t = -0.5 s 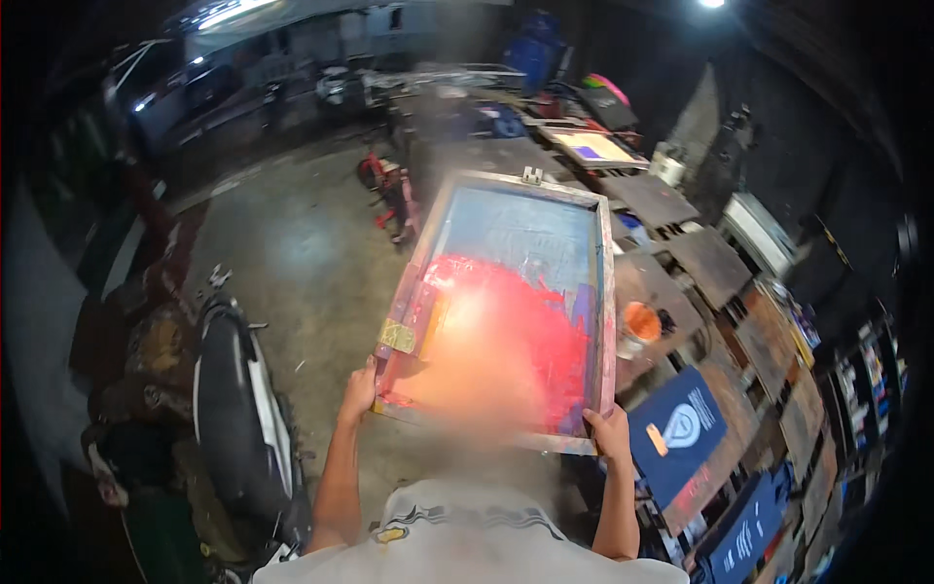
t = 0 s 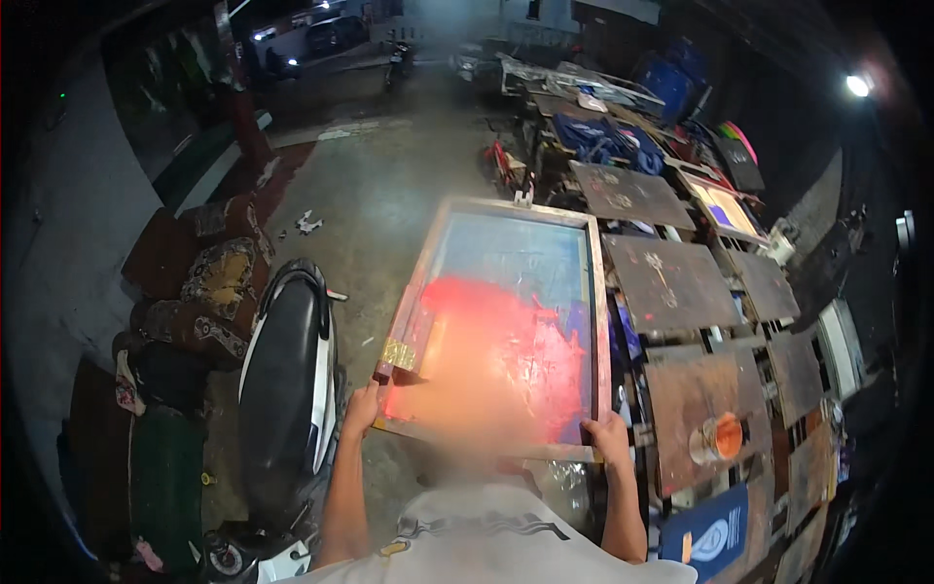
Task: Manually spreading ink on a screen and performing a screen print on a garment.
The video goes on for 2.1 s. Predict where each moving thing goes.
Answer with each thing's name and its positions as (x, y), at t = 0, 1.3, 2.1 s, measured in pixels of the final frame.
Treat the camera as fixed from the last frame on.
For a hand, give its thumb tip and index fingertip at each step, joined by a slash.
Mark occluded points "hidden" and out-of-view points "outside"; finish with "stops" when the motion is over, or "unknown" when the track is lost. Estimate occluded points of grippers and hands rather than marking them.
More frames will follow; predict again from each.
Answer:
wooden screen printing frame with red ink: (496, 330) (539, 183) (622, 217)
left hand: (372, 376)/(379, 400) (452, 184)/(450, 202) (561, 179)/(551, 194)
right hand: (583, 422)/(588, 419) (567, 263)/(572, 267) (604, 290)/(606, 295)

